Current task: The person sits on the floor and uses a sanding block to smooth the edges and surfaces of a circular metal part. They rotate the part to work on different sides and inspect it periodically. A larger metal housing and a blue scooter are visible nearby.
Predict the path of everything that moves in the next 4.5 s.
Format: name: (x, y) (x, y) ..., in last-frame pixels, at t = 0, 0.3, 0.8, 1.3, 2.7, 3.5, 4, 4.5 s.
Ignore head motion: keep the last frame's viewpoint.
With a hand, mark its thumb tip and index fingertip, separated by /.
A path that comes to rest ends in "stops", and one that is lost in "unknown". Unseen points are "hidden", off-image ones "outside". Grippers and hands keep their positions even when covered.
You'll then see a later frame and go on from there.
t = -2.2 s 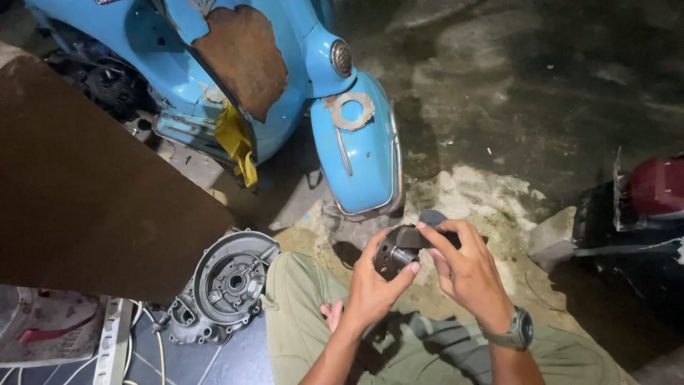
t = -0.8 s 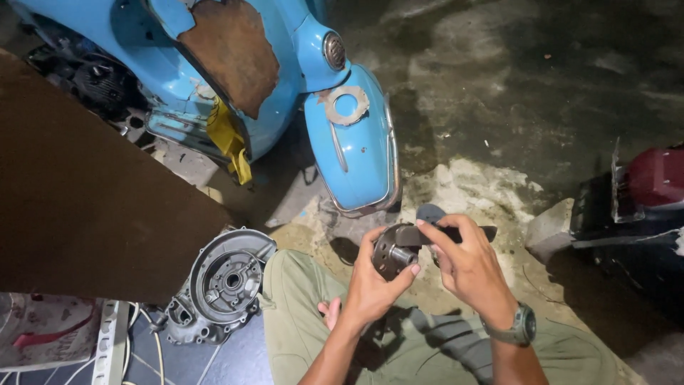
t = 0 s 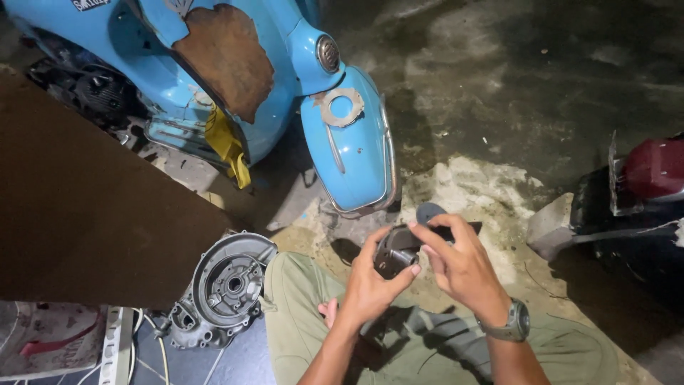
round perforated metal plate with hub: (395, 253) (392, 250) (395, 255) (391, 249) (393, 240) (422, 250) (418, 254) (414, 254)
long flat dark sanding block: (436, 234) (440, 229) (430, 237) (436, 228) (444, 228) (466, 236) (464, 238) (461, 237)
left hand: (414, 272)/(391, 230) (411, 270)/(389, 230) (414, 273)/(396, 229) (409, 268)/(387, 227) (409, 256)/(390, 218) (443, 273)/(423, 225) (436, 275)/(417, 231) (436, 274)/(413, 230)
right hand: (428, 250)/(412, 225) (434, 246)/(419, 219) (423, 255)/(403, 229) (428, 241)/(411, 218) (435, 243)/(420, 215) (456, 255)/(443, 220) (456, 252)/(440, 225) (453, 249)/(435, 223)

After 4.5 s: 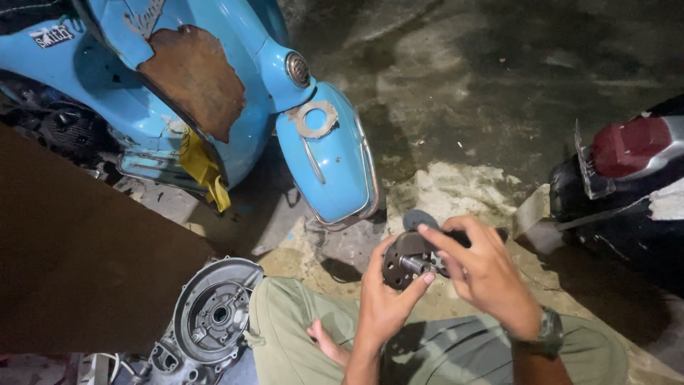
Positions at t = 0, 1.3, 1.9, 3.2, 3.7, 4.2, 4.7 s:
long flat dark sanding block: (449, 240) (446, 237) (441, 237) (443, 236) (467, 226) (453, 230) (448, 231)
left hand: (429, 280)/(401, 238) (428, 276)/(392, 237) (425, 272)/(392, 235) (420, 276)/(400, 248) (404, 262)/(384, 245) (423, 274)/(398, 246) (417, 276)/(402, 258)
right hand: (443, 253)/(422, 229) (438, 246)/(417, 228) (431, 247)/(411, 228) (433, 246)/(404, 236) (456, 236)/(429, 220) (446, 238)/(414, 224) (447, 238)/(410, 224)

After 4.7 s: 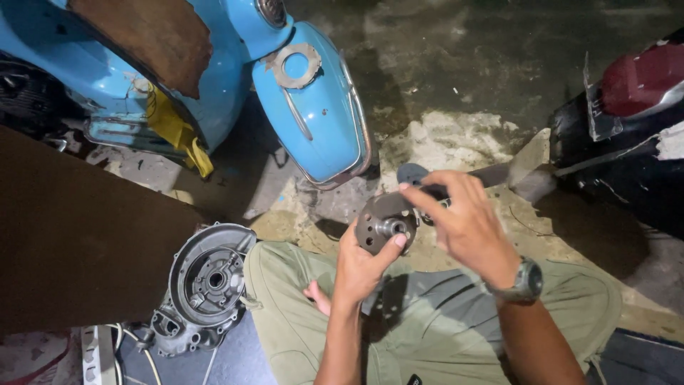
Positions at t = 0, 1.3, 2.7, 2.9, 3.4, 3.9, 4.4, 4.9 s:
round perforated metal plate with hub: (386, 225) (360, 209) (366, 203) (374, 202) (366, 213) stops
long flat dark sanding block: (440, 190) (447, 186) (442, 186) (415, 212) (431, 197) (415, 213) (425, 206) (421, 214)
left hand: (409, 240)/(392, 222) (317, 212)/(342, 177) (320, 211)/(362, 185) (334, 216)/(363, 195) (326, 225)/(357, 202) (327, 216)/(357, 200) (324, 221)/(354, 205) (334, 211)/(372, 192)
right hand: (440, 199)/(400, 186) (437, 198)/(423, 172) (431, 200)/(422, 172) (408, 221)/(389, 202) (420, 206)/(400, 188) (413, 222)/(385, 213) (424, 212)/(395, 204) (419, 221)/(393, 208)

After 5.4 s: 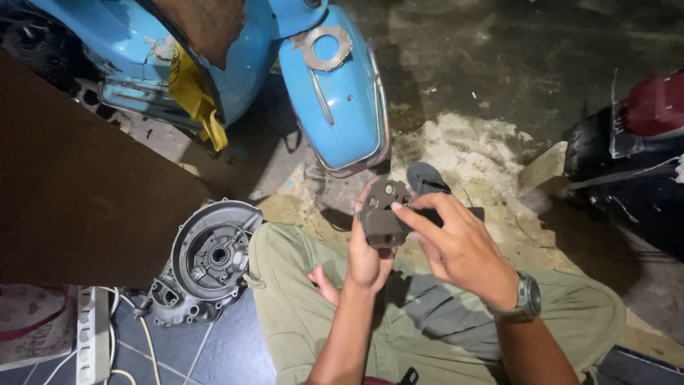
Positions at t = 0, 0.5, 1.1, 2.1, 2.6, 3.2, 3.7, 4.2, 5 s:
round perforated metal plate with hub: (387, 213) (397, 220) (401, 223) (401, 222) (405, 225) (403, 227) (405, 225) (405, 223) (399, 223)
long flat dark sanding block: (424, 218) (430, 202) (433, 196) (439, 191) (431, 206) (434, 198) (429, 205) (435, 197) (430, 204)
left hand: (354, 203)/(371, 177) (365, 208)/(390, 187) (367, 208)/(397, 186) (365, 209)/(394, 193) (375, 212)/(401, 198) (369, 212)/(400, 198) (377, 213)/(402, 197) (372, 212)/(403, 198) (364, 214)/(396, 198)
right hand: (420, 229)/(395, 210) (428, 216)/(414, 189) (431, 209)/(417, 180) (441, 205)/(426, 177) (429, 218)/(412, 191) (434, 211)/(420, 184) (424, 218)/(408, 191) (432, 210)/(424, 180) (425, 217)/(419, 184)

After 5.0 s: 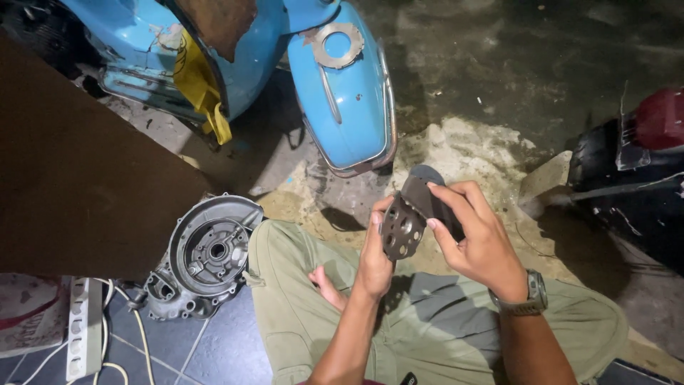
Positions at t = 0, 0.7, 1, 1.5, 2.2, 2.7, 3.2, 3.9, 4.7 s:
left hand: (370, 215)/(402, 200) (349, 219)/(398, 198) (357, 218)/(399, 201) (356, 218)/(392, 199) (349, 221)/(383, 196) (362, 229)/(396, 196) (351, 227)/(388, 197) (360, 228)/(393, 200) (364, 221)/(395, 197)
right hand: (431, 221)/(427, 187) (433, 223)/(431, 191) (430, 223)/(432, 190) (428, 227)/(430, 192) (428, 231)/(427, 196) (433, 222)/(435, 188) (430, 230)/(429, 196) (428, 230)/(426, 196) (429, 236)/(426, 199)

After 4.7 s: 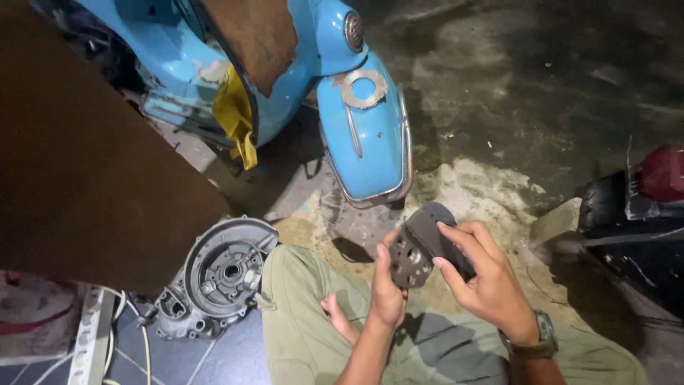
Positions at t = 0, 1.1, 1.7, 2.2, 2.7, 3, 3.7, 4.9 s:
long flat dark sanding block: (439, 243) (435, 241) (438, 241) (439, 241) (443, 240) (444, 242) (444, 244) (454, 239)
left hand: (378, 247)/(407, 226) (388, 251)/(419, 241) (393, 255)/(410, 233) (401, 254)/(423, 233) (385, 248)/(414, 229) (387, 248)/(411, 226) (391, 251)/(414, 224) (395, 254)/(419, 228)
right hand: (440, 264)/(438, 229) (436, 261)/(434, 225) (438, 261)/(434, 226) (440, 261)/(436, 224) (443, 258)/(440, 222) (442, 260)/(441, 223) (442, 263)/(440, 227) (455, 255)/(450, 221)

